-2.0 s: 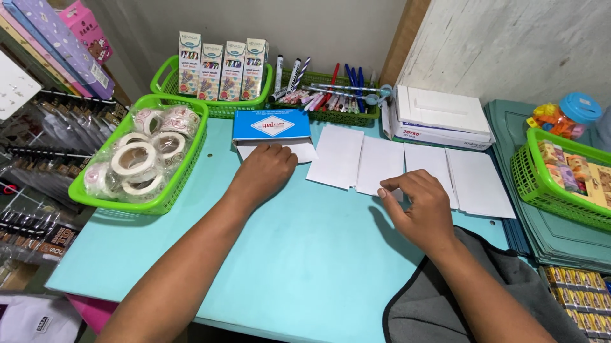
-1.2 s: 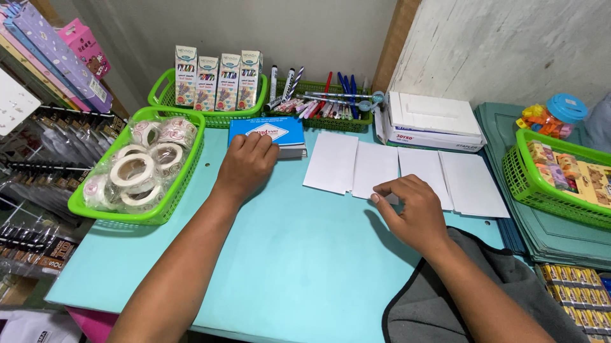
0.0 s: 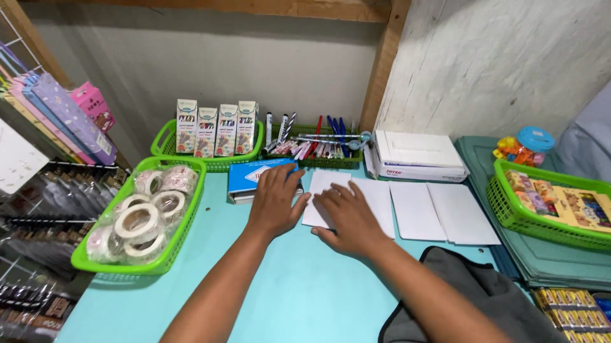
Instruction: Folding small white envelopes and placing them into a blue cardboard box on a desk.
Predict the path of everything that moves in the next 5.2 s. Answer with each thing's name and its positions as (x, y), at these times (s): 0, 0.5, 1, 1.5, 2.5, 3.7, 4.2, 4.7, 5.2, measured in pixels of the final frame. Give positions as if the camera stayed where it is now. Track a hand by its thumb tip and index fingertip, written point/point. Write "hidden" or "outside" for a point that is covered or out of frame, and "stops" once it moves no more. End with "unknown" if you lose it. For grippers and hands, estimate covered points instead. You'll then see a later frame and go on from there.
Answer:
small white envelope: (325, 195) (331, 189) (333, 189) (325, 199) (321, 192) (277, 207) (284, 194) (282, 192) hidden
left hand: (308, 195)/(301, 171) (320, 202)/(313, 170) (316, 189)/(318, 189) (324, 197)/(333, 201) (312, 189)/(322, 190) (266, 224)/(269, 221) (270, 200)/(269, 201) (272, 199)/(265, 200) (277, 201)/(271, 197)
right hand: (313, 231)/(316, 198) (341, 201)/(341, 201) (361, 187)/(359, 176) (341, 198)/(344, 179) (344, 198)/(343, 198) (349, 199)/(350, 191) (347, 199)/(347, 192) (347, 197)/(347, 190) (332, 228)/(331, 204)

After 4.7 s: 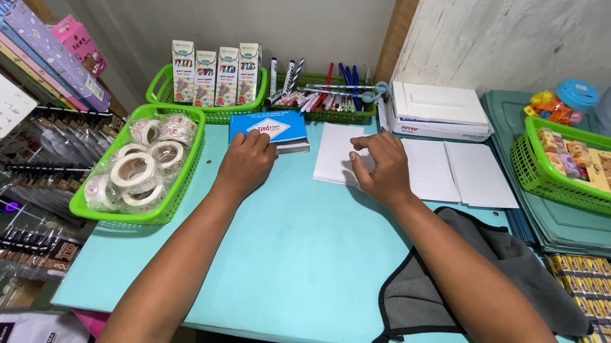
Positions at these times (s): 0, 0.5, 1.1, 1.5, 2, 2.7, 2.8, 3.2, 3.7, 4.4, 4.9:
small white envelope: (335, 152) (335, 152) (344, 161) (333, 135) (329, 149) (329, 133) (336, 147) (295, 148) (293, 148) (297, 148) (285, 151)
left hand: (274, 154)/(266, 154) (279, 155)/(272, 151) (341, 164)/(332, 136) (317, 140)/(316, 143) (316, 143)/(326, 161) (323, 139)/(291, 107) (338, 161)/(342, 140) (286, 157)/(295, 147) (274, 142)/(274, 144) (281, 153)/(281, 155) (264, 160)/(265, 159)
right hand: (353, 153)/(354, 146) (335, 185)/(336, 160) (369, 149)/(366, 149) (355, 151)/(370, 124) (356, 146)/(349, 137) (356, 146)/(360, 145) (354, 154)/(356, 150) (356, 152)/(362, 145) (366, 148)/(369, 144) (364, 149)/(365, 148) (360, 151)/(362, 149)

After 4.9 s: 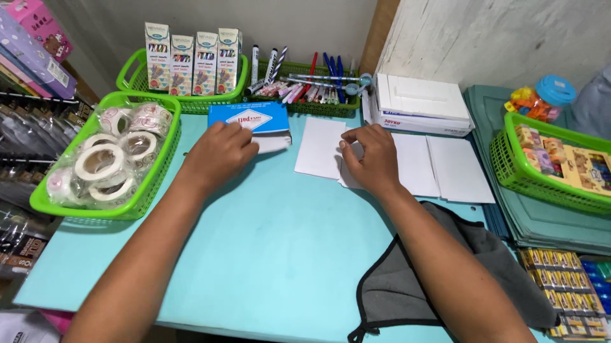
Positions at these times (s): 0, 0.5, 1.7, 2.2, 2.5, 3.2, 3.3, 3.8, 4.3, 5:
small white envelope: (319, 148) (319, 148) (319, 147) (316, 144) (315, 161) (307, 156) (309, 162) (307, 156) (300, 138) (251, 161)
left hand: (245, 153)/(246, 153) (246, 152)/(251, 147) (297, 159)/(293, 133) (310, 166)/(300, 118) (303, 165)/(307, 144) (304, 144)/(314, 145) (304, 144)/(317, 149) (289, 130)/(302, 133) (265, 115)/(259, 101) (245, 178)/(247, 176)
right hand: (343, 144)/(345, 142) (341, 144)/(343, 142) (328, 153)/(328, 154) (321, 166)/(326, 162) (320, 159)/(328, 156) (310, 161)/(322, 135) (309, 162)/(325, 153) (338, 140)/(334, 151) (323, 153)/(328, 153) (333, 155)/(336, 140)

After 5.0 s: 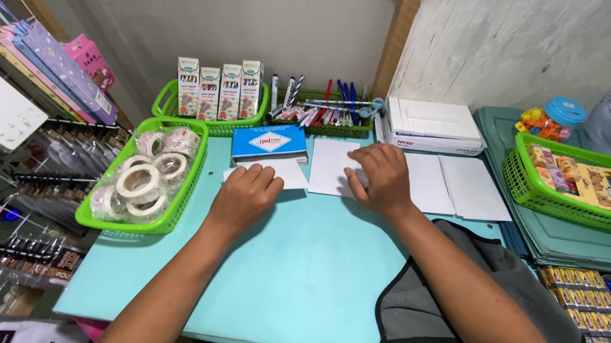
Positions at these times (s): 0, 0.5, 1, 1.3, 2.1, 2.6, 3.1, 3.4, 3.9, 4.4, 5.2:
small white envelope: (272, 175) (278, 162) (284, 159) (285, 156) hidden hidden hidden hidden hidden hidden hidden
small white envelope: (331, 167) (331, 167) (331, 167) (331, 167) (331, 167) (332, 169) (321, 163) (317, 165) (316, 158) (328, 171) (287, 161)
left hand: (266, 191)/(269, 189) (278, 174)/(277, 174) (265, 164)/(265, 162) (277, 165)/(266, 160) (307, 186)/(309, 171) (325, 188)/(320, 149) (313, 164)/(316, 166) (311, 164)/(317, 153) (305, 157)/(310, 152) (326, 183)/(335, 165) (267, 169)/(269, 169)
right hand: (350, 170)/(352, 156) (348, 170)/(350, 160) (349, 169)/(349, 160) (346, 169)/(348, 159) (329, 197)/(332, 174) (344, 173)/(345, 172) (322, 188)/(343, 145) (330, 178)/(335, 146) (361, 162)/(339, 160) (341, 178)/(345, 171) (356, 165)/(362, 148)

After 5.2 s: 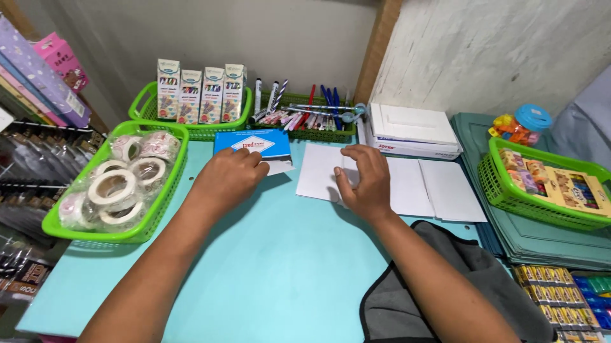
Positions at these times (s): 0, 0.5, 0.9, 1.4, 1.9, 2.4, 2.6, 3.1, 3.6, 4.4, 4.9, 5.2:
small white envelope: (321, 171) (321, 171) (321, 171) (321, 171) (321, 171) (317, 173) (323, 179) (298, 167) (305, 163) (307, 189) (245, 170) (265, 175)
left hand: (251, 174)/(253, 174) (259, 177)/(260, 176) (257, 178)/(266, 168) (262, 173)/(254, 166) (276, 175)/(268, 169) (301, 196)/(296, 155) (306, 187)/(302, 181) (294, 175)/(294, 157) (289, 168)/(299, 161) (300, 192)/(306, 163) (241, 170)/(246, 168) (248, 176)/(246, 179)
right hand: (338, 169)/(344, 154) (339, 171)/(344, 155) (339, 173)/(344, 156) (340, 174)/(342, 162) (317, 199)/(320, 170) (325, 183)/(323, 180) (345, 167)/(341, 165) (305, 190)/(317, 156) (337, 170)/(323, 169) (319, 186)/(318, 182) (333, 174)/(338, 163) (333, 173)/(334, 161)

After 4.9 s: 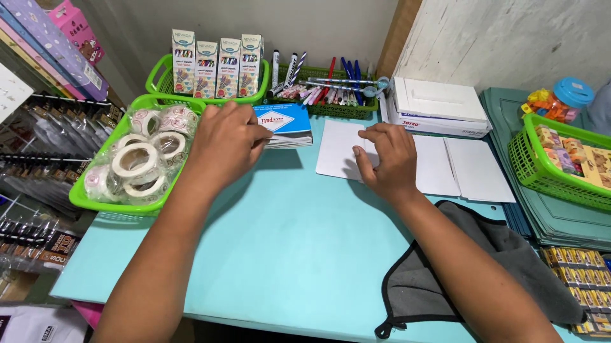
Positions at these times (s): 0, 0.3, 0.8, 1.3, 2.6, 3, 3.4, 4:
small white envelope: (265, 142) (285, 148) (288, 137) (288, 141) (287, 138) hidden hidden hidden
left hand: (261, 143)/(266, 140) (267, 150)/(266, 152) (268, 144)/(268, 146) (271, 155)/(271, 154) (278, 144)/(271, 142) (274, 138)/(271, 141) (280, 141)/(270, 125) (371, 146)/(367, 114)
right hand: (357, 148)/(363, 136) (356, 147)/(359, 134) (356, 148)/(358, 133) (355, 150)/(357, 134) (355, 150)/(357, 137) (354, 150)/(356, 138) (355, 154)/(356, 142) (431, 153)/(451, 136)

